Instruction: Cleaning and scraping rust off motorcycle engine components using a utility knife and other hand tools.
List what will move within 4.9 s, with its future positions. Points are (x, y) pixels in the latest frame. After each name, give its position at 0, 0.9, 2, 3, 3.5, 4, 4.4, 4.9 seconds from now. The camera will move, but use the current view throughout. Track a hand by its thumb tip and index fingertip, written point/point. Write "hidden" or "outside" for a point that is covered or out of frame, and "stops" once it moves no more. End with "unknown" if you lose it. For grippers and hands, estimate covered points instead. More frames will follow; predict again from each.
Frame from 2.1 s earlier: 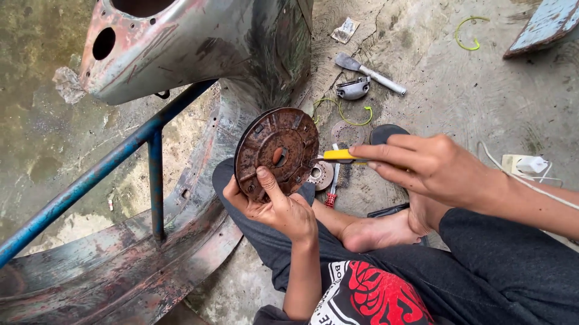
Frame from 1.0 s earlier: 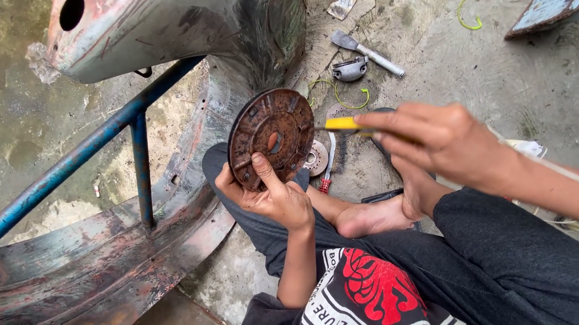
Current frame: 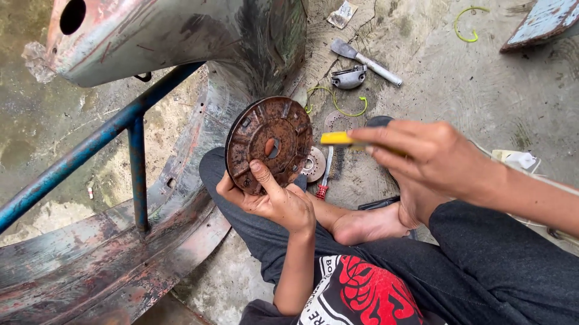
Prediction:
rusty round metal plate: (269, 145) (269, 140) (254, 155) (266, 146) (255, 151) (256, 147) (259, 146) (278, 133)
yellow utility knife: (355, 139) (352, 125) (352, 153) (336, 161) (354, 152) (354, 152) (354, 146) (354, 135)
left hand: (252, 166)/(238, 169) (251, 158)/(241, 161) (239, 184)/(225, 191) (251, 172)/(237, 178) (238, 178)/(222, 185) (238, 174)/(217, 179) (241, 168)/(224, 173) (252, 140)/(237, 134)
right hand: (378, 155)/(355, 136) (380, 138)/(355, 121) (365, 163)/(346, 145) (348, 169)/(330, 151) (366, 162)/(348, 142) (366, 160)/(347, 142) (366, 155)/(348, 136) (377, 147)/(356, 132)

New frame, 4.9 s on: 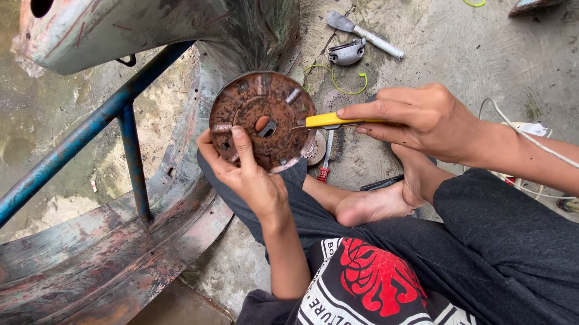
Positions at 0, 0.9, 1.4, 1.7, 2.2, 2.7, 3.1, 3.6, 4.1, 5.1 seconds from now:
rusty round metal plate: (262, 122) (244, 126) (244, 126) (240, 127) (235, 134) (249, 116) (301, 143) (317, 135) (348, 89) (172, 184)
yellow utility knife: (342, 120) (343, 123) (340, 118) (339, 126) (340, 134) (371, 90) (350, 98) (368, 93) (369, 68) (327, 95)
left hand: (235, 131)/(219, 126) (225, 156)/(214, 153) (228, 155)/(210, 150) (226, 154)/(215, 154) (229, 168)/(214, 175) (235, 131)/(220, 133) (293, 154)/(302, 164) (299, 158)/(301, 156) (296, 119)/(257, 91) (187, 199)/(185, 197)
right hand: (367, 131)/(344, 117) (360, 138)/(339, 117) (357, 136)/(337, 114) (358, 140)/(336, 120) (361, 150)/(336, 130) (381, 97)/(373, 80) (364, 97)/(350, 111) (356, 134)/(365, 102) (371, 86)/(380, 69) (328, 113)/(333, 107)

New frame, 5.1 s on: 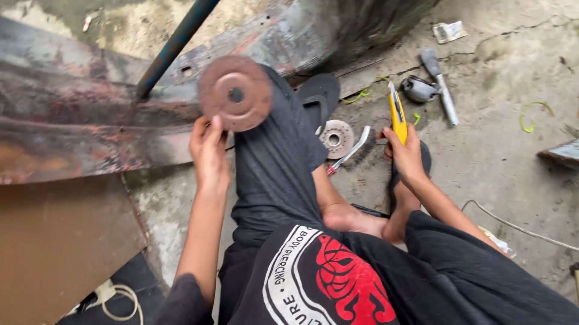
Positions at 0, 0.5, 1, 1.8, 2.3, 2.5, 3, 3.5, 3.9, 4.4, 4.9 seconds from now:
rusty round metal plate: (235, 93) (206, 178) (206, 187) stops
yellow utility knife: (397, 113) (409, 114) (444, 150) (426, 111) (402, 72) (426, 61) (458, 120) (428, 99) (421, 100) (405, 111) (407, 131)
grey cast metal housing: (420, 89) (420, 89) (420, 89) (420, 89) (421, 75) (433, 63) (418, 125) (405, 147) (418, 156) (416, 170) (406, 188)
left hand: (218, 118)/(215, 115) (205, 196)/(206, 200) (199, 204)/(203, 204) (203, 211)/(207, 212) (208, 166)/(219, 167) (261, 147)/(259, 137) (403, 147)/(394, 94) (401, 191)/(371, 90) (426, 205)/(396, 109) (431, 191)/(401, 120) (424, 198)/(403, 131)
right hand: (388, 128)/(394, 127) (421, 121)/(411, 123) (458, 159)/(441, 166) (421, 118)/(428, 121) (409, 90)/(423, 66) (419, 76)/(445, 50) (408, 160)/(431, 114) (445, 161)/(405, 141) (461, 172)/(398, 143) (457, 161)/(398, 133) (439, 164)/(407, 141)

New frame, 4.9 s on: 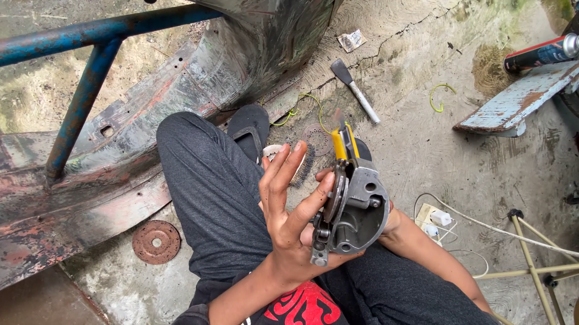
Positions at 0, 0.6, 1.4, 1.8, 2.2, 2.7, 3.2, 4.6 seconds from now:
yellow utility knife: (345, 144) (358, 146) (429, 156) (434, 165) (429, 153) (377, 177) (385, 207) (400, 220)
grey cast metal housing: (355, 210) (354, 218) (314, 178) (340, 182) (330, 134) (303, 158) (321, 181) (362, 183)
left hand: (370, 233)/(337, 180) (374, 250)/(342, 188) (308, 210)/(280, 151) (314, 204)/(307, 150) (276, 125)/(299, 114) (280, 172)/(271, 124) (310, 200)/(289, 123) (295, 180)/(309, 142)
right hand: (379, 171)/(347, 151) (385, 206)/(339, 154) (437, 174)/(403, 142) (467, 175)/(407, 170) (425, 172)/(413, 145) (385, 190)/(366, 157) (376, 225)/(371, 186) (383, 228)/(375, 200)

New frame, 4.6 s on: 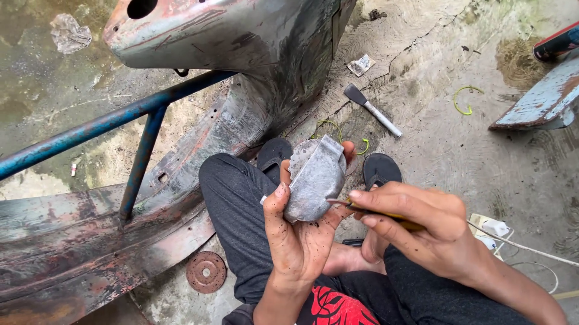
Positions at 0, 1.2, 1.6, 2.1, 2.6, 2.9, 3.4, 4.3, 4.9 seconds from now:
yellow utility knife: (380, 214) (367, 215) (359, 217) (346, 216) (342, 216) (341, 214) (364, 205) (357, 143) (370, 149)
grey cast metal housing: (314, 179) (319, 178) (309, 185) (307, 191) (305, 191) (306, 191) (307, 183) (351, 147) (348, 155)
left hand: (285, 187)/(290, 157) (287, 186)/(303, 143) (278, 192)/(295, 153) (279, 199)/(303, 151) (273, 202)/(311, 152) (274, 204)/(312, 154) (280, 192)/(311, 145) (264, 137)/(295, 118) (247, 153)/(266, 126)
right hand: (369, 223)/(354, 199) (357, 224)/(344, 201) (348, 227)/(338, 205) (352, 232)/(341, 207) (351, 232)/(341, 210) (354, 231)/(344, 212) (355, 222)/(346, 191) (348, 159)/(359, 146) (356, 145)/(364, 147)

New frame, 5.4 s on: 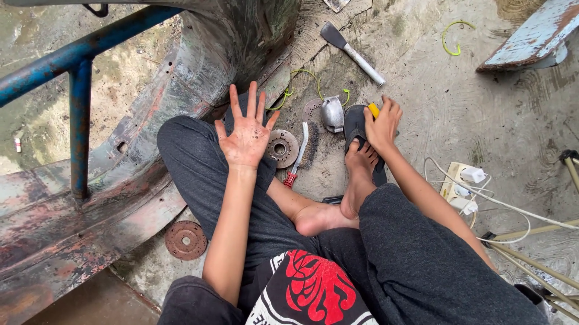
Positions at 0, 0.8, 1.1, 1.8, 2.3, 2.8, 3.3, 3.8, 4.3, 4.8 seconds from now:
yellow utility knife: (375, 113) (384, 116) (389, 117) (389, 117) (389, 117) (389, 117) (389, 117) (389, 117) (389, 117) hidden
left hand: (214, 119)/(232, 85) (344, 99)/(350, 47) (278, 42)/(342, 11) (265, 91)/(285, 56) (307, 120)/(305, 93) (219, 111)/(247, 61) (282, 152)/(280, 131) (295, 166)/(304, 161) (304, 167)/(308, 155) (167, 116)/(164, 106)
right hand: (365, 109)/(380, 96) (447, 22)/(358, 30) (331, 130)/(323, 88) (294, 142)/(276, 109) (444, 24)/outside (327, 104)/(327, 67) (374, 46)/(378, 34) (363, 83)/(370, 71) (355, 92)/(349, 103) (343, 64)/(340, 26)

